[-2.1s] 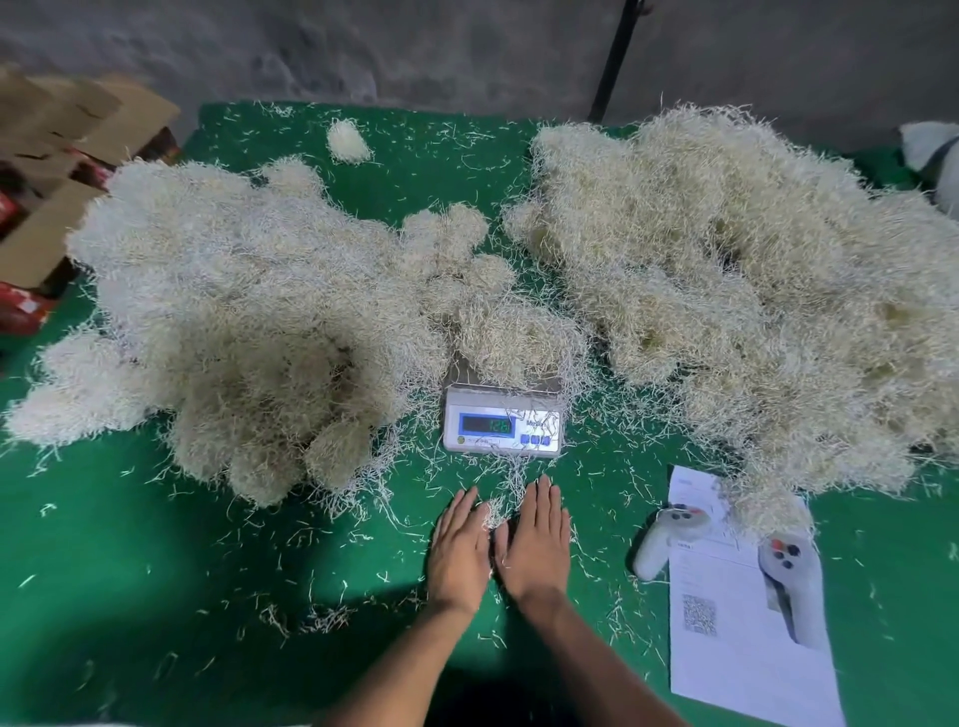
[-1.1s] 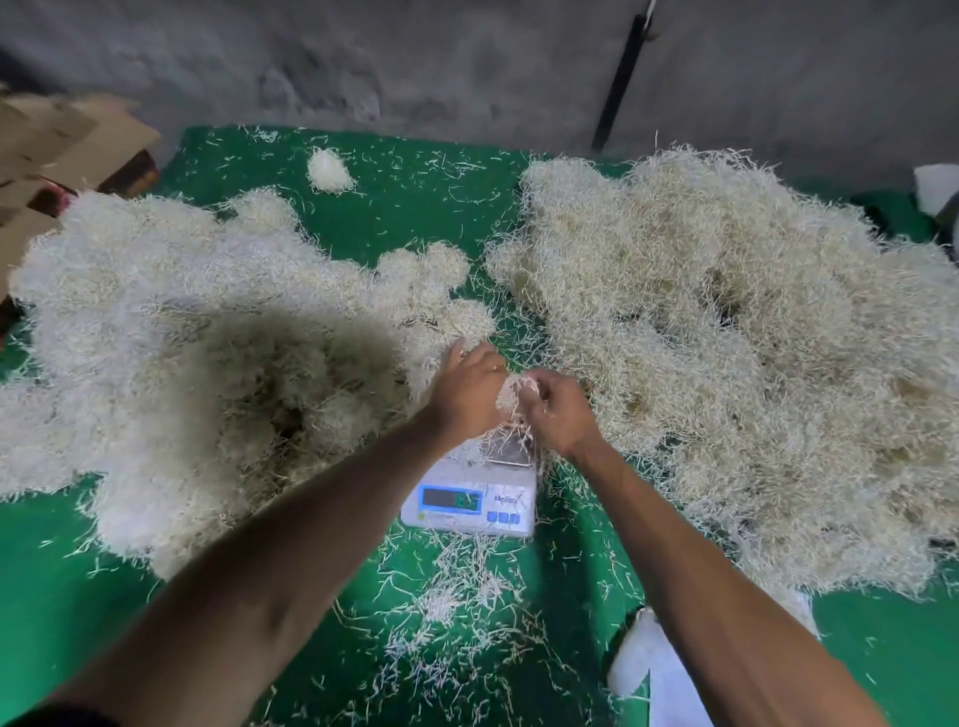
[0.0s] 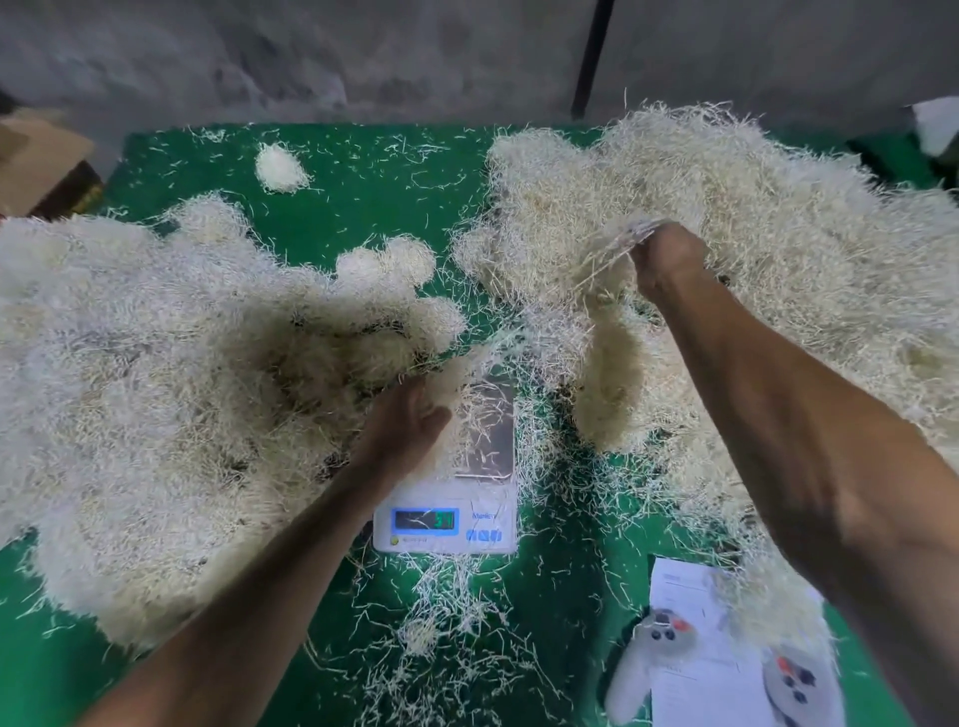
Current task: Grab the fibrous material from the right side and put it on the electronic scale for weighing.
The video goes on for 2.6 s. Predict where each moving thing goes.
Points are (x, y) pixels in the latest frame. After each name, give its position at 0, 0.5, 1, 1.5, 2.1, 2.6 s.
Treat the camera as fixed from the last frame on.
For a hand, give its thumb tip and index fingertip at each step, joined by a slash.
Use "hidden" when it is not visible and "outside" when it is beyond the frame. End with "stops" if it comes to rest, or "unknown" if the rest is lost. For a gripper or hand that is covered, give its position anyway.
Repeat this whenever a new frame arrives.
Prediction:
clump of pale shredded fibers: (456, 399) (466, 398) (478, 369) (460, 409) (455, 398) (455, 398)
left hand: (447, 409)/(432, 397) (480, 379)/(475, 387) (465, 328)/(457, 328) (435, 374)/(434, 369) (463, 424)/(403, 347) (406, 573)/(349, 525)
right hand: (648, 241)/(648, 239) (462, 340)/(482, 383) (481, 308)/(475, 324) (585, 234)/(590, 275) (603, 308)/(594, 301) (492, 542)/(499, 551)

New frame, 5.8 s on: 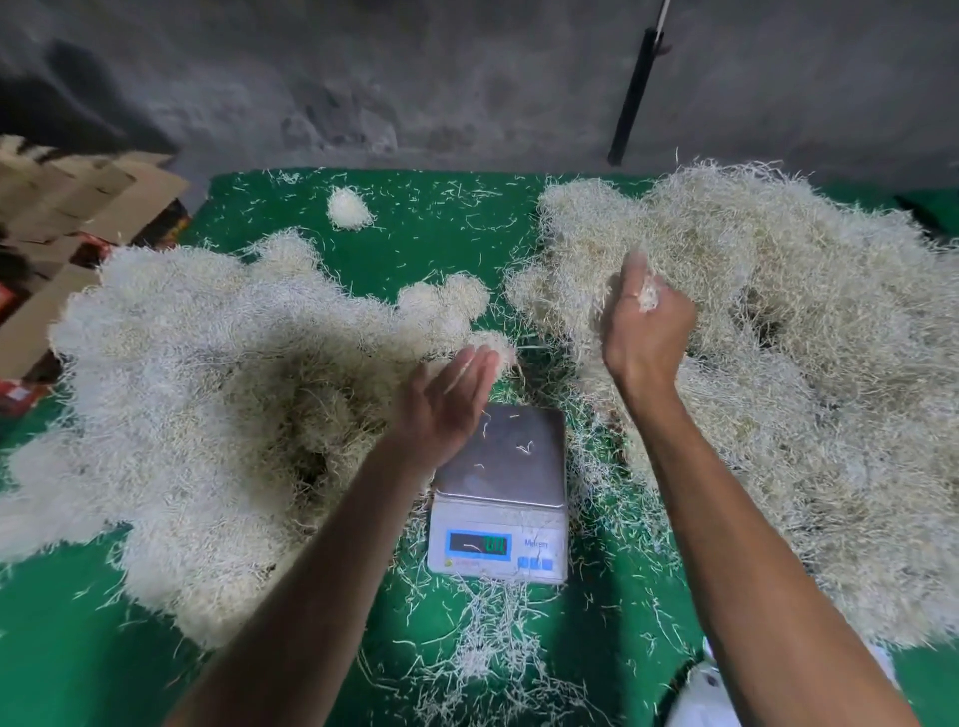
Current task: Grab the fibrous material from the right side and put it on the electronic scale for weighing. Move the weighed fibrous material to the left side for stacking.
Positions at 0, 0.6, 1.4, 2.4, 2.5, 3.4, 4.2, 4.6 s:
clump of pale shredded fibers: hidden hidden (639, 391) (733, 211) (714, 241) (624, 298) (506, 388) (508, 412)
left hand: (450, 359)/(489, 363) (467, 378)/(507, 378) (657, 339)/(657, 373) (781, 186)/(731, 159) (755, 236)/(704, 183) (637, 300)/(577, 235) (493, 377)/(488, 373) (427, 422)/(408, 394)
right hand: (641, 256)/(612, 296) (511, 355)/(518, 343) (636, 442)/(686, 365) (734, 326)/(740, 301) (736, 339)/(740, 318) (762, 344)/(772, 361) (517, 363)/(529, 367) (583, 415)/(584, 406)

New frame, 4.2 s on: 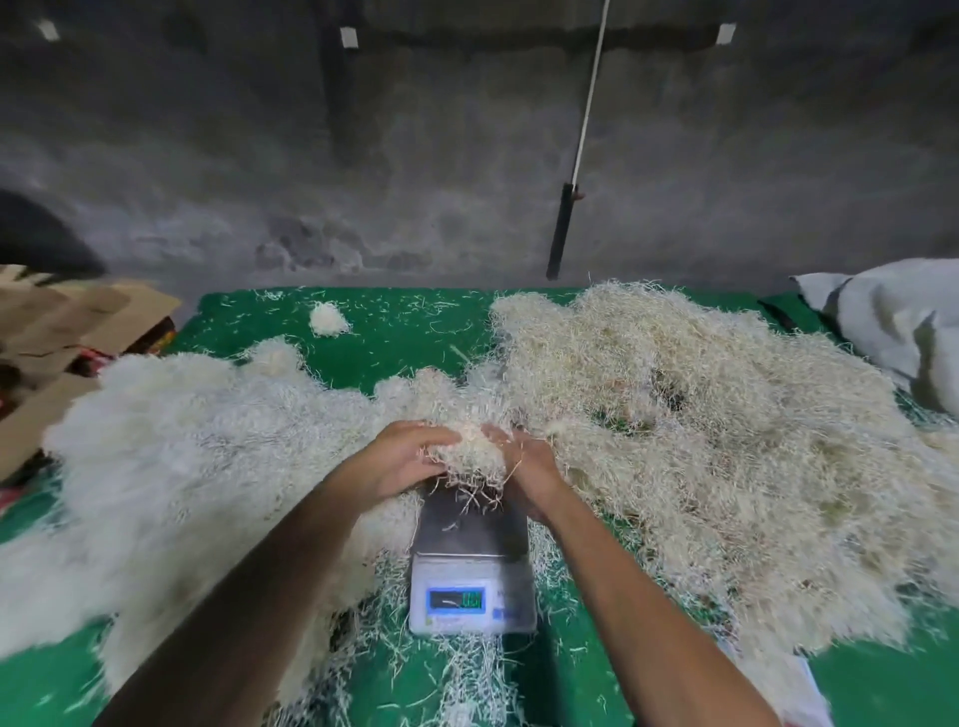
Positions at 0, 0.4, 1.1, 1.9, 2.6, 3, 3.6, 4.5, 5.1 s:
clump of pale shredded fibers: (472, 450) (474, 475) (470, 507) (470, 507) (470, 507) (463, 510) (464, 474) (386, 485) (371, 464)
left hand: (462, 435)/(457, 435) (410, 480)/(391, 462) (414, 534)/(390, 515) outside/(427, 663) (411, 590)/(389, 565) (432, 500)/(428, 490) (470, 460)/(472, 458) (407, 472)/(416, 461) unknown
right hand: (480, 421)/(489, 430) (534, 468)/(536, 462) (518, 511)/(533, 500) (476, 708)/(513, 660) (520, 542)/(534, 534) (481, 494)/(499, 486) (455, 483)/(455, 480) (390, 455)/(369, 460) unknown

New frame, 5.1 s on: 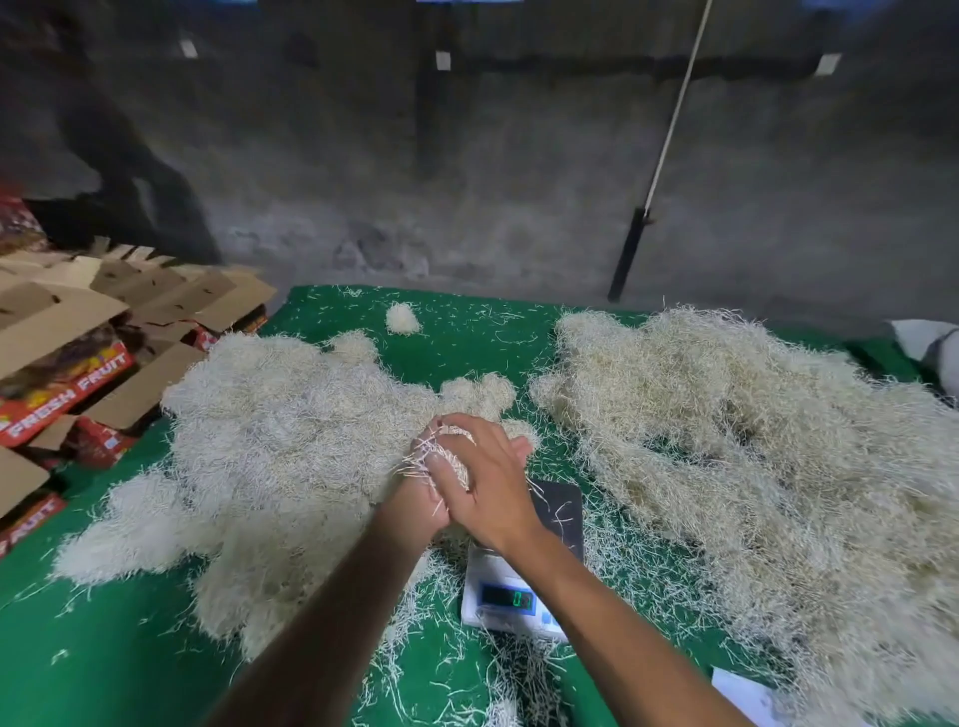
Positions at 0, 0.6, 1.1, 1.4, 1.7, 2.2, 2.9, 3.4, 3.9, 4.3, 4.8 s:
clump of pale shredded fibers: (452, 451) (441, 428) (489, 213) (465, 412) hidden hidden hidden hidden hidden hidden hidden
clump of pale shredded fibers: hidden hidden hidden hidden hidden (634, 469) (654, 461) (583, 402) (556, 418) (514, 477) (513, 463)

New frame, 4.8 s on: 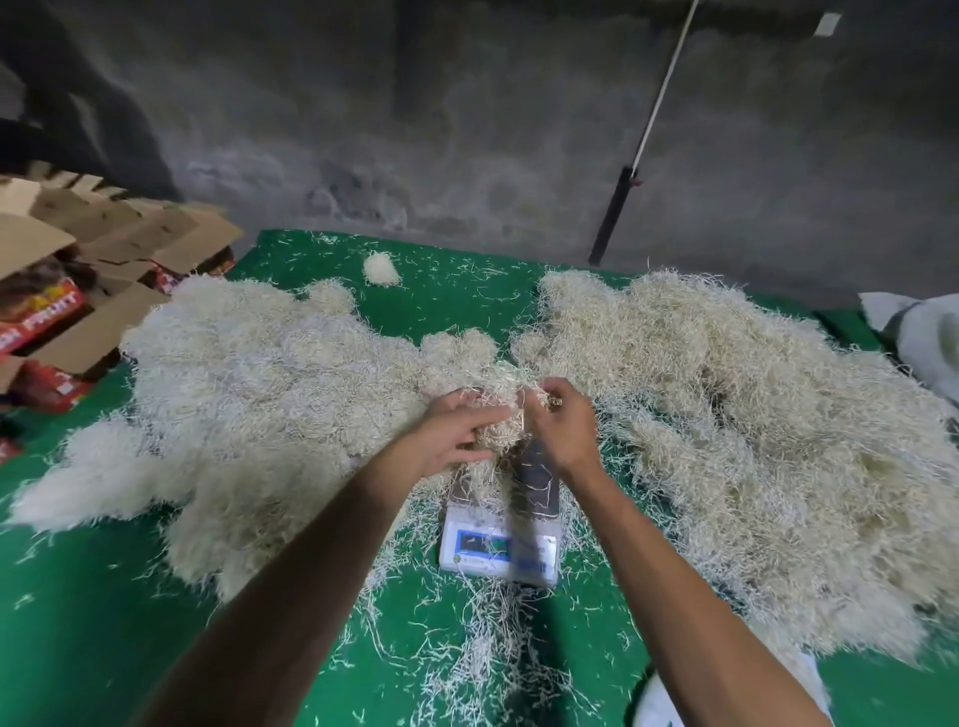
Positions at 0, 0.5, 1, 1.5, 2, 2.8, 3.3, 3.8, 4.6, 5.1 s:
clump of pale shredded fibers: (498, 415) (515, 419) (506, 457) stops
left hand: (513, 412)/(480, 399) (484, 426)/(473, 420) (462, 464)/(455, 466) (450, 425)/(455, 443) (439, 438)/(442, 452) (449, 459)/(462, 480) (447, 458)/(460, 484) (471, 483)/(471, 498) (468, 517)/(463, 503) (387, 531)/(400, 535)
right hand: (526, 392)/(532, 381) (560, 415)/(557, 424) (555, 468)/(553, 473) (565, 435)/(583, 428) (574, 453)/(579, 443) (585, 467)/(573, 470) (583, 474)/(572, 478) (534, 486)/(526, 501) (506, 508)/(490, 472) (494, 524)/(489, 481)

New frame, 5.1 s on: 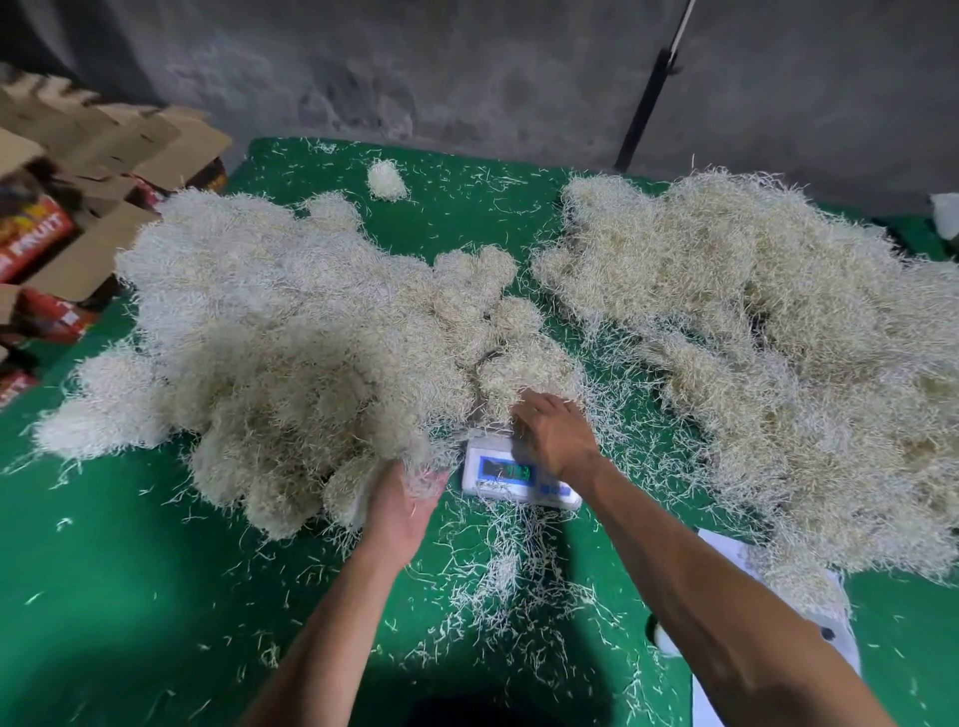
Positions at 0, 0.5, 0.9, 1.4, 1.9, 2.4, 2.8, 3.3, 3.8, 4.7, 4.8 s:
clump of pale shredded fibers: (532, 379) (522, 389) (522, 389) (522, 389) (522, 389) (522, 389) (522, 389) (513, 408) (531, 383) stops
small tuft of loose fiber scraps: (423, 468) (390, 528) (385, 554) (442, 568) (438, 545) (436, 561) (435, 575) (435, 575) (435, 575) hidden hidden
left hand: (409, 460)/(423, 463) (383, 509)/(384, 514) (368, 520)/(380, 521) (439, 528)/(455, 533) (433, 511)/(462, 522) (458, 552)/(450, 510) (475, 438)/(486, 463) (478, 476)/(481, 471) (417, 523)/(419, 543) (475, 529)/(468, 497) (475, 522)/(469, 492)
right hand: (518, 451)/(513, 408) (466, 498)/(430, 470) (415, 543)/(425, 566) (488, 513)/(486, 522) (455, 512)/(449, 546) (477, 432)/(473, 467) (483, 459)/(472, 481) (483, 436)/(483, 470) (517, 419)/(512, 427) (578, 451)/(556, 460) (585, 437)/(563, 445)

